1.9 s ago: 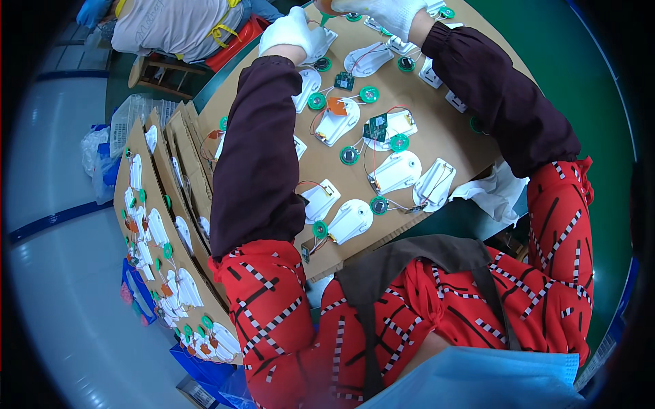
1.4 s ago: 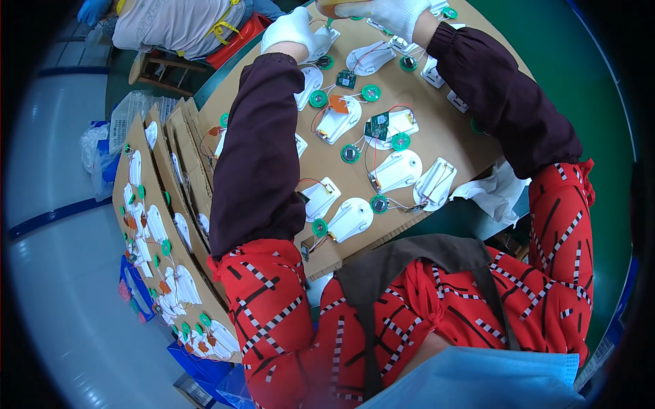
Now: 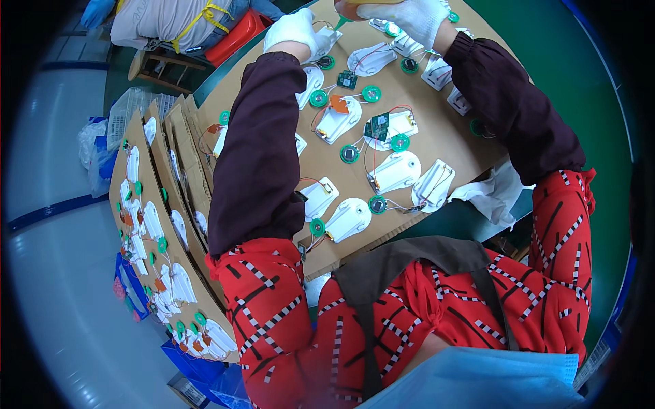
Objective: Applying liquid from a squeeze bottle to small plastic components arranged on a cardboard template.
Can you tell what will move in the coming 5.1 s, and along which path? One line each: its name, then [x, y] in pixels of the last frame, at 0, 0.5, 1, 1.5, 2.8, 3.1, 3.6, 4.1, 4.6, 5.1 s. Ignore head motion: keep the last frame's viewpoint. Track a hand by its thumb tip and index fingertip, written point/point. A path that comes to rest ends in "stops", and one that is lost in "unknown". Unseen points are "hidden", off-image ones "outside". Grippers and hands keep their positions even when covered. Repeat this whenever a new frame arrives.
squeeze bottle with green nozzle: [353, 8] [353, 9] [525, 30] [527, 69] [418, 33] [412, 33] [414, 35] [433, 38] stops
white plastic component with wired circuit board: [325, 41] [323, 40] [317, 41] hidden [311, 52] stops
rounded white plastic component with wires: [370, 58] [370, 58] [370, 58] [370, 58] [386, 61] [386, 65] [380, 64] [387, 64] [389, 64] [382, 60]
left hand: [333, 38]/[307, 17] [330, 38]/[304, 16] [318, 34]/[289, 29] [325, 36]/[323, 22] [379, 39]/[355, 24] [385, 40]/[363, 31] [382, 52]/[357, 30] [390, 41]/[374, 39] [386, 39]/[370, 41] [380, 53]/[359, 29]
right hand: [358, 15]/outside [353, 16]/outside [542, 26]/[520, 0] [534, 77]/[521, 51] [410, 41]/[419, 5] [406, 38]/[411, 3] [408, 46]/[412, 9] [427, 47]/[434, 8] [428, 43]/[434, 5] [430, 40]/[435, 7]

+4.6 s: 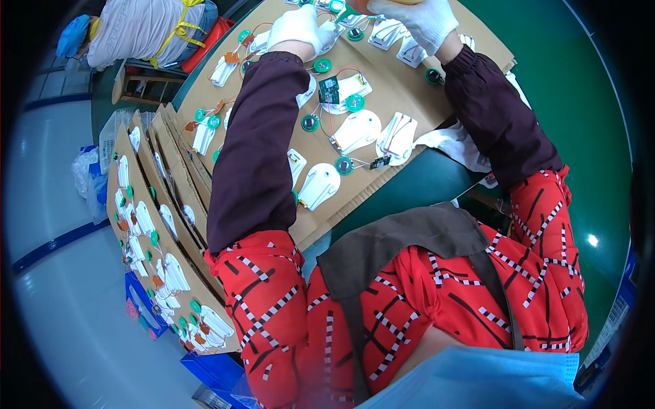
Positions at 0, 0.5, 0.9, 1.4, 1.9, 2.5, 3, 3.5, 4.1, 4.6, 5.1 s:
squeeze bottle with green nozzle: [377, 4] [376, 1] [491, 10] [557, 98] [542, 98] [531, 88] [511, 75] [500, 65] [496, 64] [496, 75] [492, 84]
rounded white plastic component with wires: [329, 36] [327, 36] [311, 44] [283, 38] [265, 40] stops
white plastic component with wired circuit board: [464, 52] [464, 52] [464, 52] [464, 52] [464, 52] [430, 70] [431, 68] [431, 68] [426, 68] [423, 66] [421, 64]
left hand: [335, 17]/[322, 22] [334, 32]/[311, 13] [319, 34]/[299, 23] [287, 40]/[271, 39] [425, 43]/[400, 35] [399, 58]/[388, 49] [420, 44]/[404, 31] [436, 56]/[412, 29] [435, 65]/[410, 34] [431, 55]/[407, 48] [430, 50]/[405, 45]
right hand: [369, 8]/outside [370, 6]/outside [504, 16]/outside [565, 109]/[552, 87] [549, 108]/[538, 89] [538, 97]/[528, 78] [499, 83]/[508, 68] [478, 74]/[501, 54] [474, 71]/[503, 47] [478, 87]/[501, 62] [474, 94]/[497, 60]

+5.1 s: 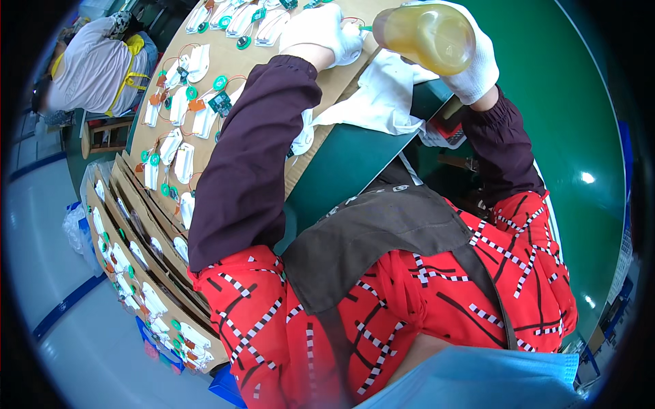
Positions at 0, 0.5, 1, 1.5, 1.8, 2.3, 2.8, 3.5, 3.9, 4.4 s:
squeeze bottle with green nozzle: [425, 37] [440, 18] [534, 20] outside outside outside outside [343, 15] [351, 7] [347, 7]
white plastic component with wired circuit board: [350, 42] [349, 40] [347, 39] [337, 44] stops
rounded white plastic component with wires: [306, 19] [306, 19] [306, 19] [306, 19] [294, 19] [296, 21] [289, 37] [280, 41] [284, 36] [286, 39]
left hand: [354, 25]/[330, 28] [354, 21]/[328, 22] [353, 15]/[328, 6] [269, 14]/[262, 15] [297, 23]/[287, 22] [289, 28]/[279, 29] [269, 37]/[261, 40] [264, 31]/[263, 37] [274, 18]/[267, 17] [274, 11]/[266, 14]
right hand: [406, 55]/[423, 8] [420, 36]/[439, 2] [543, 28]/[529, 9] outside outside outside [311, 25]/outside [319, 51]/outside [332, 35]/outside [326, 29]/outside

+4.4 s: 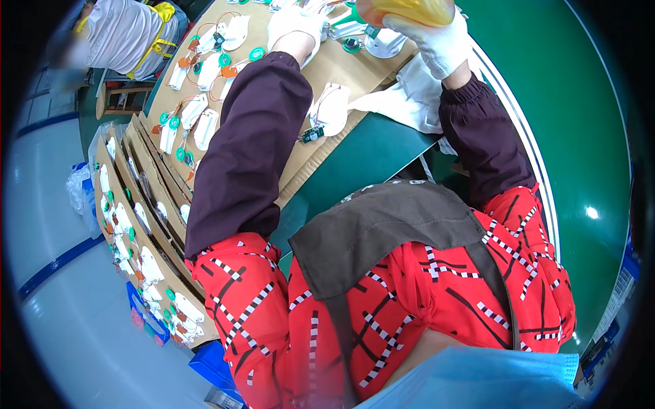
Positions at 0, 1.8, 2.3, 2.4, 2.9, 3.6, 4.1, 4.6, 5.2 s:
squeeze bottle with green nozzle: [404, 9] outside outside outside outside outside outside outside outside
left hand: outside [303, 10]/[295, 10] [295, 13]/[294, 11] [290, 10]/[295, 11] [293, 12]/[294, 13] [291, 14]/[294, 16] [292, 16]/[295, 17] [291, 14]/[294, 16] [268, 9]/[269, 5]
right hand: [382, 24]/outside outside outside outside [336, 1]/outside outside [327, 6]/outside [335, 8]/outside [531, 10]/outside

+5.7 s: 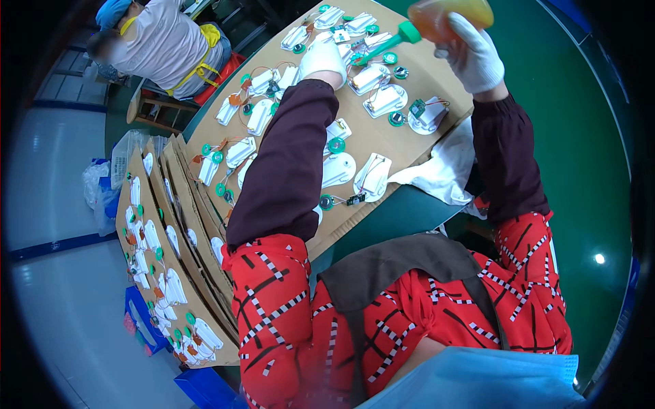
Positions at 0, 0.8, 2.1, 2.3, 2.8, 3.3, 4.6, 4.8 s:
squeeze bottle with green nozzle: [448, 16] [339, 26] [336, 33] [335, 35] [348, 36] [444, 39] outside outside
left hand: [338, 59]/[329, 55] [320, 63]/[319, 61] [319, 62]/[320, 62] [320, 62]/[320, 63] [320, 62]/[321, 63] [320, 71]/[311, 66] [325, 46]/[319, 40] [322, 43]/[314, 38]
right hand: [458, 20]/[443, 10] [339, 30]/outside [336, 32]/outside [335, 37]/outside [348, 36]/[356, 0] [449, 15]/[436, 3] outside outside

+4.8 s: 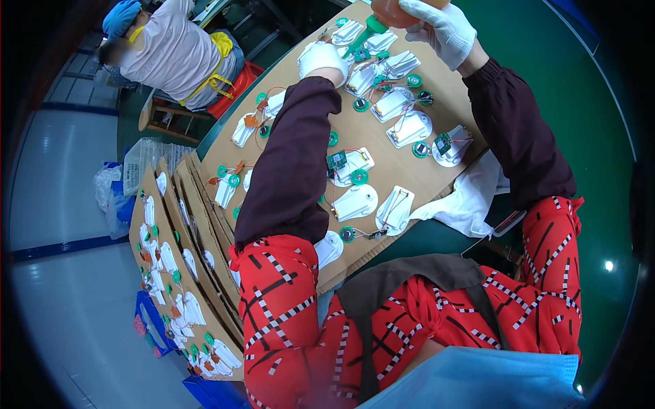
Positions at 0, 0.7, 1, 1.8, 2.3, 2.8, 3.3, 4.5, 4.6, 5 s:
squeeze bottle with green nozzle: [401, 9] [396, 20] [365, 21] [358, 30] [362, 36] [370, 34] [355, 39] [365, 40] [366, 41] [374, 42]
left hand: [337, 58]/[328, 52] [336, 56]/[325, 57] [323, 60]/[320, 61] stops
right hand: [401, 0]/outside [395, 13]/[392, 2] [360, 24]/outside [352, 39]/[359, 5] [361, 37]/[369, 6] [370, 18]/[372, 3] [366, 17]/[371, 4] [371, 25]/[377, 5] [371, 24]/[377, 3] [382, 24]/[384, 19]

